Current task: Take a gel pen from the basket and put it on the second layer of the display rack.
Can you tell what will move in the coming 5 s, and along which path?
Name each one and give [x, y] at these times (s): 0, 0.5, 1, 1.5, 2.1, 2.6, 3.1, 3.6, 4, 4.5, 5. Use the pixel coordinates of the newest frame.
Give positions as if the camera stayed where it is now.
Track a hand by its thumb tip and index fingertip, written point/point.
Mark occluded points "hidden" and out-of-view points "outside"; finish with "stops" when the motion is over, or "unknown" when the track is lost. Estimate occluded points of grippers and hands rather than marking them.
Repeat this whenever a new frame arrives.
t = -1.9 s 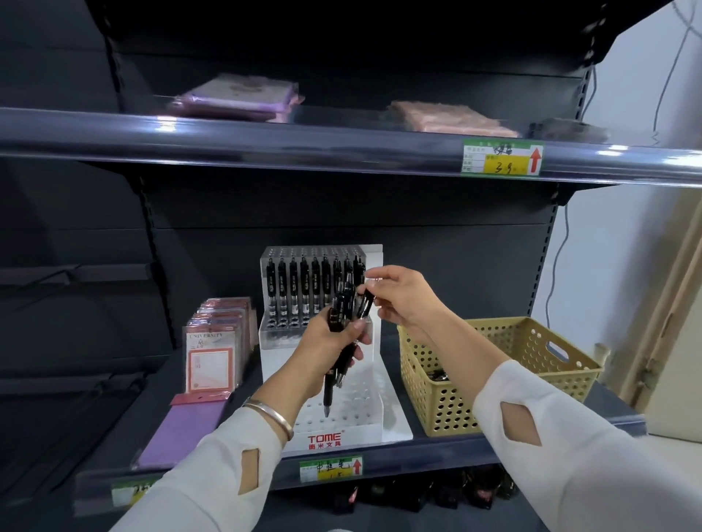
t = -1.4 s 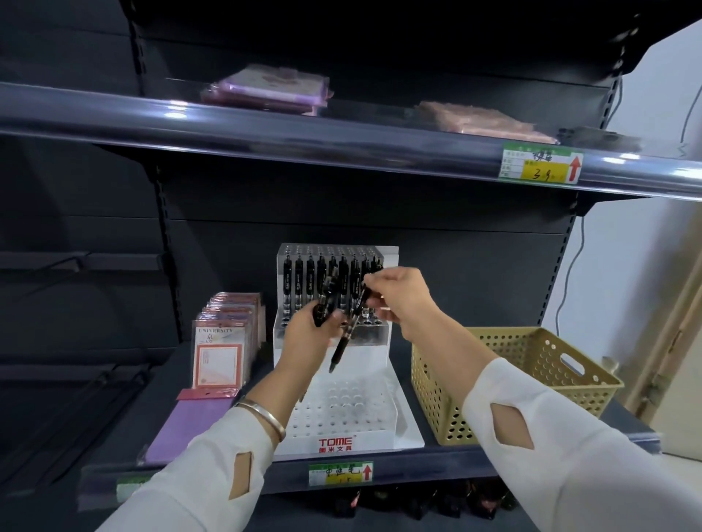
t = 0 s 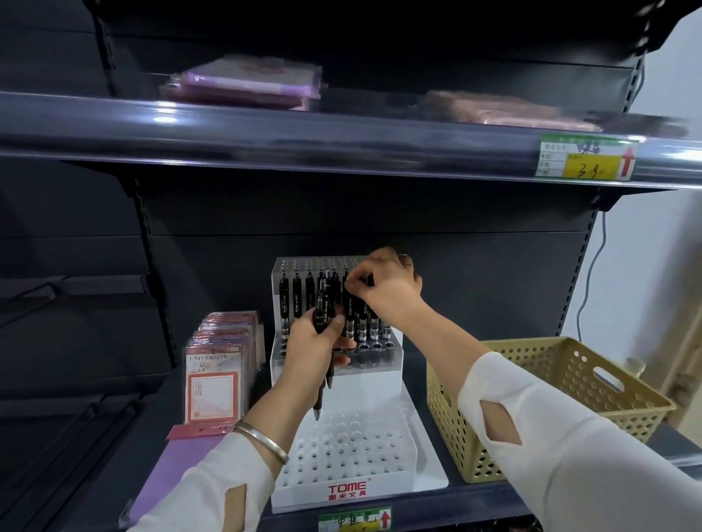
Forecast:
black gel pen: hidden hidden hidden [337, 334] [340, 298] [342, 309] [338, 311] stops
black gel pen: [321, 351] [326, 355] [326, 359] [326, 376] [271, 341] [288, 341] [309, 359] [304, 378] [309, 388] [313, 379] [309, 385]
left hand: [340, 313]/[341, 306] [342, 318]/[342, 314] [344, 320]/[345, 322] [354, 331]/[358, 343] [293, 320]/[299, 318] [308, 317]/[315, 319] [325, 320]/[317, 306] [315, 328]/[309, 321] [321, 338]/[321, 330] [326, 330]/[326, 327] [324, 337]/[317, 328]
right hand: [345, 279]/[346, 280] [396, 299]/[390, 291] [388, 299]/[398, 309] [335, 285]/[336, 293] [359, 250]/[357, 251] [348, 255]/[350, 259] [334, 276]/[347, 275] [333, 274]/[337, 279] [337, 272]/[347, 280] [328, 277]/[336, 285] [334, 276]/[334, 279]

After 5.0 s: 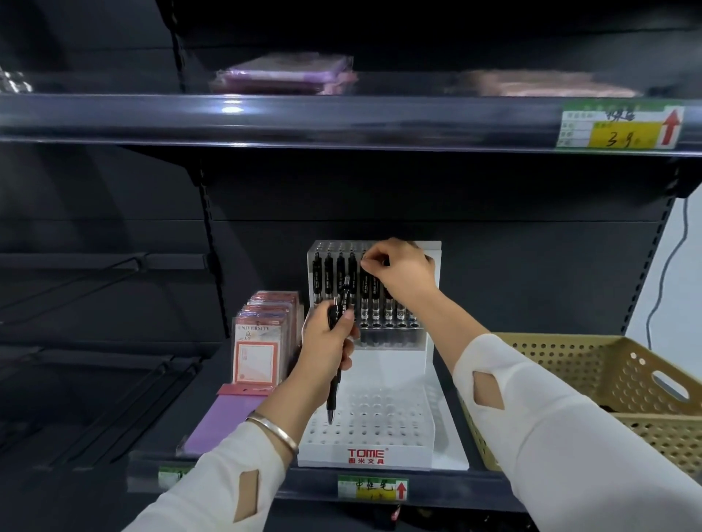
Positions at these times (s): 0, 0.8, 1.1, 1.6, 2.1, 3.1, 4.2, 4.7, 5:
black gel pen: hidden [354, 314] [358, 271] [354, 287] [351, 291] hidden hidden hidden hidden
black gel pen: [335, 353] [335, 359] [334, 317] [318, 292] [324, 310] [336, 308] [345, 283] [344, 294] [340, 291]
left hand: [350, 310]/[345, 303] [359, 313]/[364, 316] [355, 274]/[362, 273] [328, 256]/[335, 249] [339, 287]/[345, 269] [346, 285]/[342, 270] [333, 296]/[339, 283] [335, 305]/[339, 294] [334, 307]/[339, 297]
right hand: [362, 255]/[363, 259] [357, 285]/[359, 272] [365, 250]/[366, 240] [357, 257]/[360, 244] [347, 275]/[354, 261] [328, 270]/[329, 258] [343, 257]/[351, 243] [338, 269]/[348, 280] [335, 270]/[347, 276]

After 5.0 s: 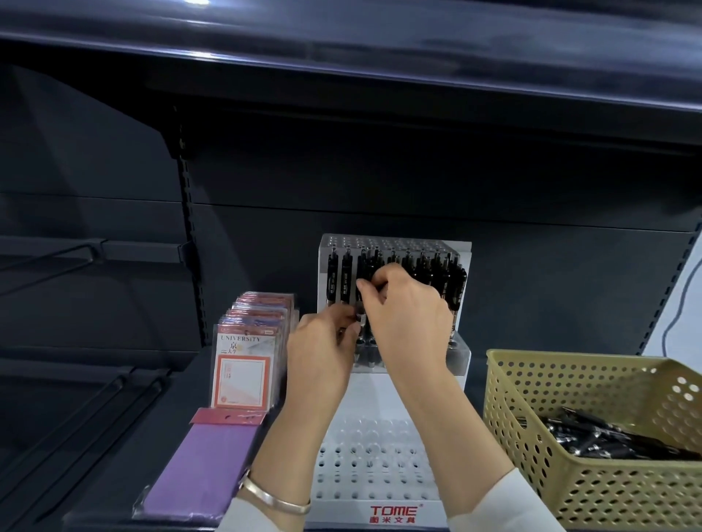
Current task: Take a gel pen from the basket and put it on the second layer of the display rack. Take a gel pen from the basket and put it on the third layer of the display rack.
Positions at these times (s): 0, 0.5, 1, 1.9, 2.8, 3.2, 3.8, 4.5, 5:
left hand: [353, 318]/[357, 305] [353, 318]/[358, 307] [358, 312]/[352, 311] [359, 314]/[353, 312] [360, 312]/[353, 307] [359, 312]/[352, 317] [363, 312]/[347, 307] [560, 388]/[550, 374] [600, 413]/[595, 401]
right hand: [360, 272]/[372, 279] [355, 281]/[372, 298] [375, 283]/[385, 301] [383, 279]/[387, 269] [380, 249]/[373, 259] [377, 248]/[379, 259] [417, 258]/[412, 259] [581, 335]/[565, 327] [648, 386]/[626, 382]

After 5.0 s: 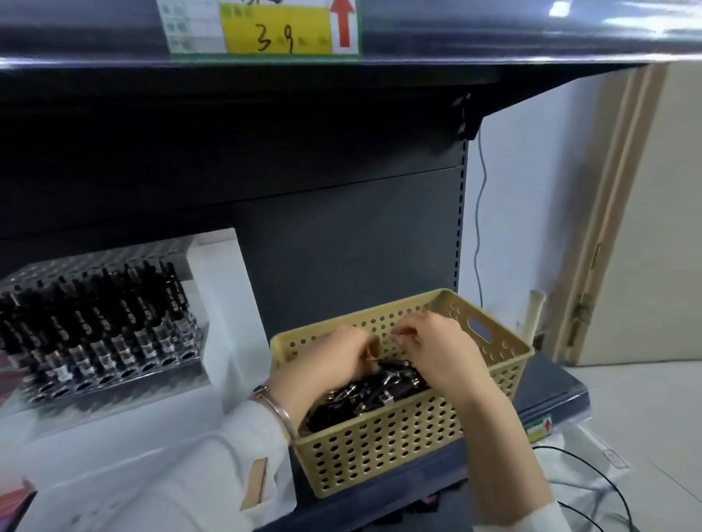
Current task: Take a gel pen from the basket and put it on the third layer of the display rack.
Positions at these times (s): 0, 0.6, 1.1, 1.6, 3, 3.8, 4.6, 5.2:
black gel pen: hidden hidden hidden hidden [390, 304] [396, 315] [389, 347] [376, 301]
black gel pen: hidden hidden [404, 363] [392, 308] [329, 291] [347, 306] [375, 353] [364, 308]
left hand: [377, 363]/[378, 351] [398, 381]/[392, 359] [394, 381]/[390, 364] [395, 319]/[389, 327] [304, 259]/[305, 257] [367, 302]/[371, 314] [381, 374]/[371, 364] [376, 309]/[380, 311]
right hand: [400, 329]/[388, 329] [425, 337]/[405, 333] [432, 351]/[421, 347] [424, 332]/[414, 334] [358, 297]/[355, 296] [397, 264]/[373, 281] [470, 288]/[445, 285] [435, 288]/[425, 283]

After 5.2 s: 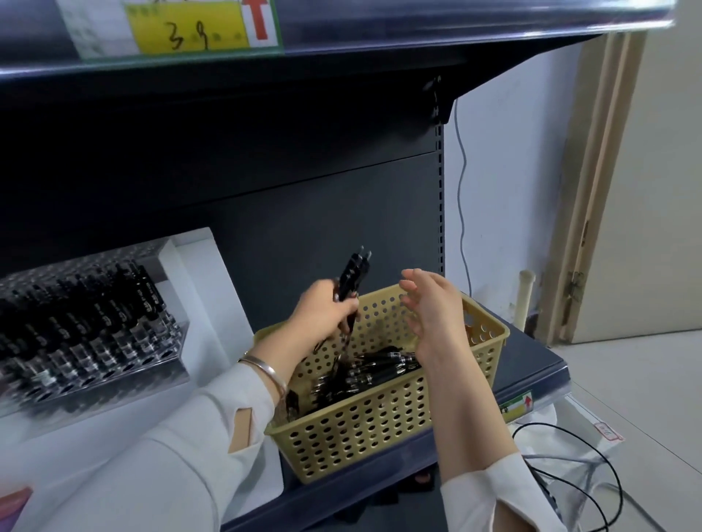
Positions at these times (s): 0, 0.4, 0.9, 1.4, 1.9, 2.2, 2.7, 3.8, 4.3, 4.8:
black gel pen: hidden [323, 292] [197, 336] [1, 407] outside outside outside hidden hidden hidden
black gel pen: [353, 291] [268, 248] [78, 348] outside outside outside outside outside outside outside
black gel pen: [342, 298] [264, 253] [96, 343] outside outside outside outside outside outside outside
left hand: [354, 298]/[358, 301] [290, 243]/[296, 247] [129, 327]/[124, 325] outside outside outside outside outside outside outside
right hand: [408, 274]/[400, 270] [335, 286]/[322, 307] [243, 309]/[238, 329] [31, 337]/[14, 351] outside outside outside outside outside outside

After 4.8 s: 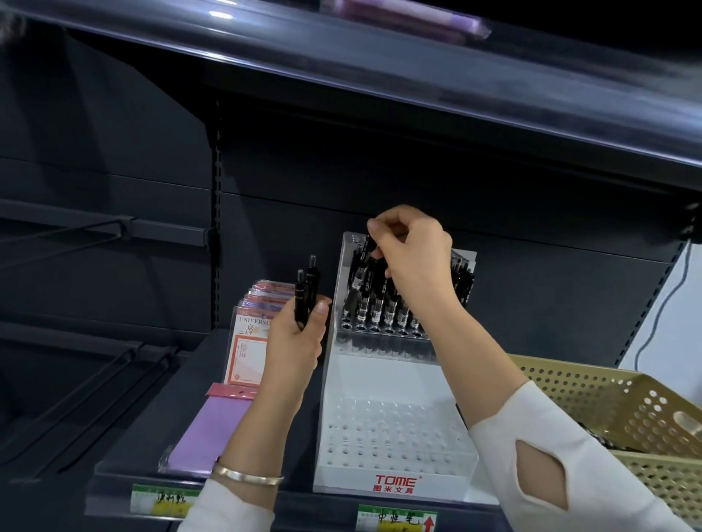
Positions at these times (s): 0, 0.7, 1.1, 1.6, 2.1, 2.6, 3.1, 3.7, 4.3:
black gel pen: [359, 276] [353, 287] [352, 290] hidden hidden hidden hidden hidden hidden
black gel pen: [313, 294] [323, 293] [339, 293] [424, 316] [519, 301] [483, 301] [479, 295] [479, 295] hidden
black gel pen: [301, 307] [305, 307] [318, 306] [385, 319] [423, 320] [441, 323] [433, 324] [448, 329] [464, 325]
left hand: [321, 298]/[330, 308] [324, 299]/[327, 305] [336, 299]/[342, 308] [405, 315]/[414, 326] [442, 309]/[450, 316] [467, 314]/[445, 310] [443, 315]/[447, 325] [457, 325]/[467, 327] [460, 329]/[467, 332]
right hand: [373, 218]/[371, 223] [353, 245]/[359, 254] [355, 251]/[364, 232] [425, 280]/[417, 284] [528, 264]/[532, 260] [468, 270]/[476, 272] [464, 292]/[472, 310] [453, 308]/[453, 309] [478, 294]/[477, 294]

